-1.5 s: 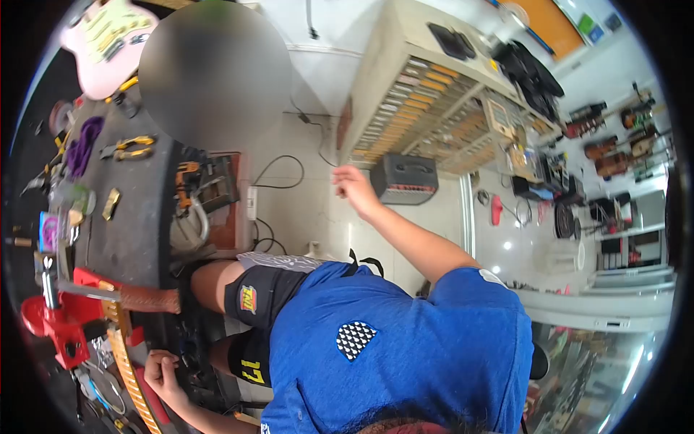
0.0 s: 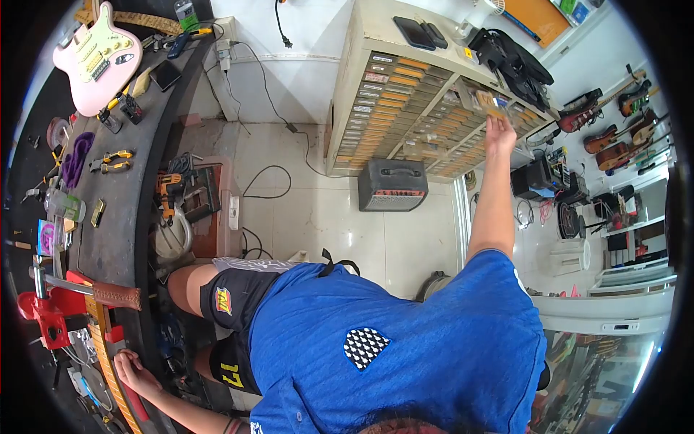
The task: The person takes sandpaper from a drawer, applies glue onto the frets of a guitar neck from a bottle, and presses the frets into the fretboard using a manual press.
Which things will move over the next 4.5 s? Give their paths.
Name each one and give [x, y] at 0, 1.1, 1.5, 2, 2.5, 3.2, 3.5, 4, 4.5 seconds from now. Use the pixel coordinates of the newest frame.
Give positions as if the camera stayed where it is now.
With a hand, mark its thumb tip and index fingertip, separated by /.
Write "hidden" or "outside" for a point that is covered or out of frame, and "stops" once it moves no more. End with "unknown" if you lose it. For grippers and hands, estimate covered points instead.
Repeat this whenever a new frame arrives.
clear plastic drawer: [484, 102] [432, 152] [433, 162] [423, 163] stops
yellow printed sandpaper piece: [490, 105] [490, 105] [490, 105] [440, 149] stops
right hand: [507, 120]/[501, 112] [424, 162]/[417, 166] [442, 182]/[443, 188] [449, 160]/[450, 160] [426, 181]/[424, 162] [432, 173]/[423, 163] [425, 170]/[421, 164] stops

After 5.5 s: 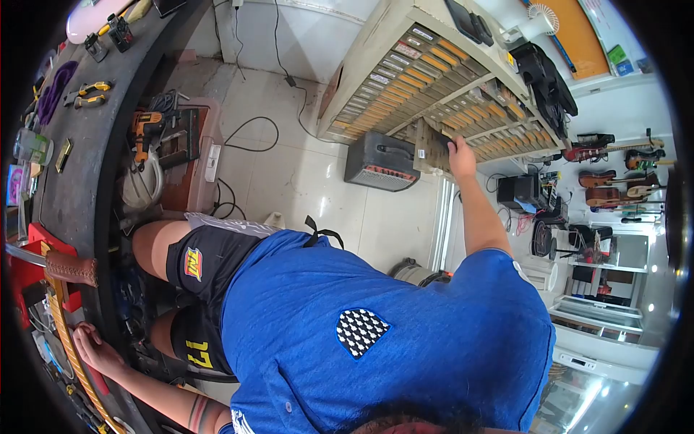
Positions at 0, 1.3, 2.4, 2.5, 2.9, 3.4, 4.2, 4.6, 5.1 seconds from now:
black sandpaper sheet: [439, 148] [387, 161] [152, 411] [158, 413] [151, 419] [114, 334] [465, 166] [447, 150] [443, 141]
dark grey sandpaper sheet: hidden hidden [115, 404] [125, 410] [133, 423] outside hidden hidden hidden
left hand: [79, 330]/[86, 329] [84, 333]/[90, 331] [143, 408]/[134, 406] [147, 409]/[132, 412] [155, 418]/[150, 430] outside [121, 421]/[114, 408] [122, 429]/[114, 417] outside
right hand: [448, 147]/[448, 144] [389, 135]/[405, 129] [118, 398]/[110, 412] [122, 396]/[117, 412] [128, 421]/[115, 418] [67, 280]/[44, 290] [473, 190]/[478, 183] [463, 174]/[469, 171] [451, 155]/[458, 156]

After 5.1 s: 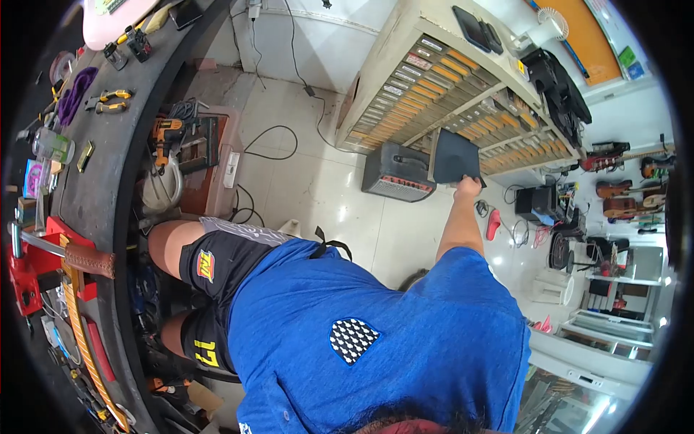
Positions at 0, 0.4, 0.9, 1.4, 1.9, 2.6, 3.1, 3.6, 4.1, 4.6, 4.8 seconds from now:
maple guitar neck: [79, 336] [79, 336] [79, 336] [79, 336] [79, 336] [79, 336] [79, 336] [82, 326] [83, 327] [81, 318] [80, 313]
press lever with leather grip: [67, 254] [67, 254] [67, 254] [67, 254] [67, 254] [52, 223] [48, 229] [27, 264] hidden hidden hidden
left hand: [123, 424]/[116, 413] outside [140, 360]/[133, 356] unknown
right hand: [464, 172]/[472, 173] [459, 165]/[468, 160] [185, 268]/[168, 276] [210, 299]/[211, 295] [148, 305]/[154, 307] [65, 257]/[60, 240] [62, 263]/[56, 241] unknown

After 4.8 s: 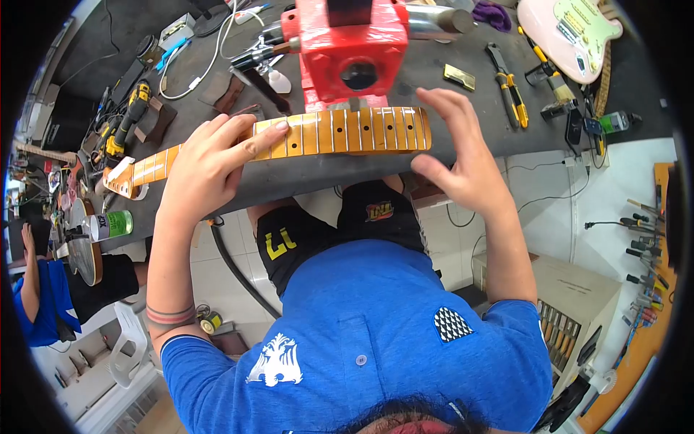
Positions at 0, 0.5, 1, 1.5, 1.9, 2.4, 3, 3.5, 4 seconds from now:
maple guitar neck: [273, 138] [389, 204] [417, 258] [373, 284] [347, 291] [323, 295] [300, 291] [298, 284] [304, 280]
left hand: [236, 156]/[285, 126] [291, 214]/[343, 167] [309, 266]/[339, 212] [289, 284]/[312, 237] [279, 291]/[297, 246] [268, 290]/[284, 247] [257, 288]/[271, 245] [256, 283]/[271, 241] [261, 283]/[275, 240]
right hand: [416, 159]/[426, 94] [482, 233]/[500, 167] [490, 279]/[515, 205] [461, 298]/[492, 225] [444, 302]/[471, 229] [426, 310]/[452, 234] [410, 309]/[432, 229] [410, 302]/[428, 224] [414, 299]/[431, 219]

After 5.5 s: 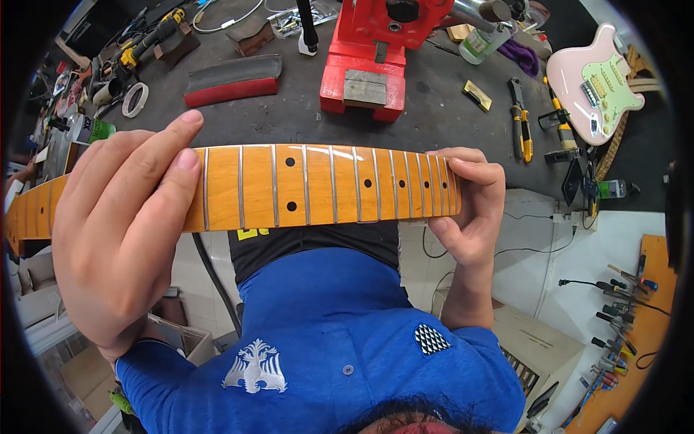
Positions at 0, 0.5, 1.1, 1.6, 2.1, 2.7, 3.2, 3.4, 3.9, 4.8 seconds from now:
maple guitar neck: [244, 188] [237, 178] [248, 134] [268, 115] [294, 105] [294, 97] [291, 90] [291, 88] [284, 75] [278, 74]
left hand: [168, 194]/[186, 145] [178, 170]/[196, 132] [178, 145]/[210, 95] [212, 115]/[240, 77] [237, 102]/[262, 74] [249, 96]/[268, 71] [249, 91]/[266, 66] [249, 91]/[267, 66] [247, 83]/[269, 55] [244, 84]/[266, 58]
right hand: [427, 220]/[455, 163] [421, 206]/[441, 154] [436, 193]/[439, 150] [436, 179]/[444, 143] [432, 166]/[453, 132] [423, 157]/[451, 121] [423, 146]/[450, 112] [428, 144]/[451, 110] [419, 121]/[435, 79] [406, 97]/[415, 68]

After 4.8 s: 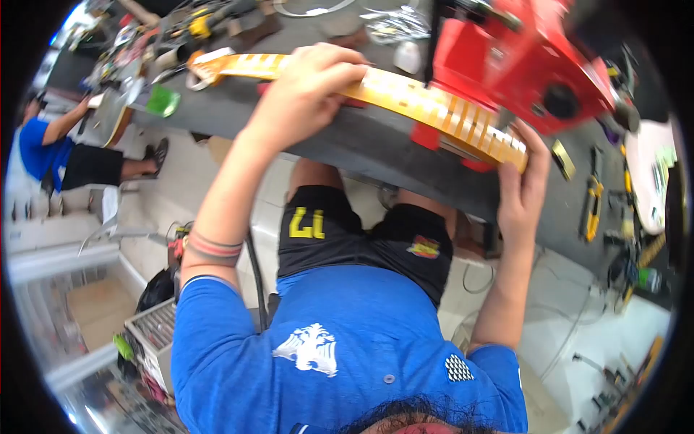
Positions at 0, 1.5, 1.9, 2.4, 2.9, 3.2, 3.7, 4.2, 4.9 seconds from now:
maple guitar neck: [371, 87] [333, 77] [345, 80] [379, 91] stops
metal hex key: hidden hidden hidden hidden hidden hidden [576, 144] [553, 167] [579, 177]
left hand: [331, 92]/[362, 70] [250, 101]/[236, 85] [255, 101]/[242, 84] [259, 100]/[245, 82] [263, 102]/[248, 82] [269, 103]/[254, 84] [264, 87]/[250, 68] [474, 121]/[474, 94] [486, 125]/[479, 74]
right hand: [505, 158]/[520, 127] [509, 161]/[526, 139] [502, 164]/[530, 134] [562, 179]/[559, 152] [534, 90]/[530, 84] [549, 87]/[553, 88] [586, 154]/[575, 149] [561, 148]/[544, 138] [594, 176]/[572, 172]

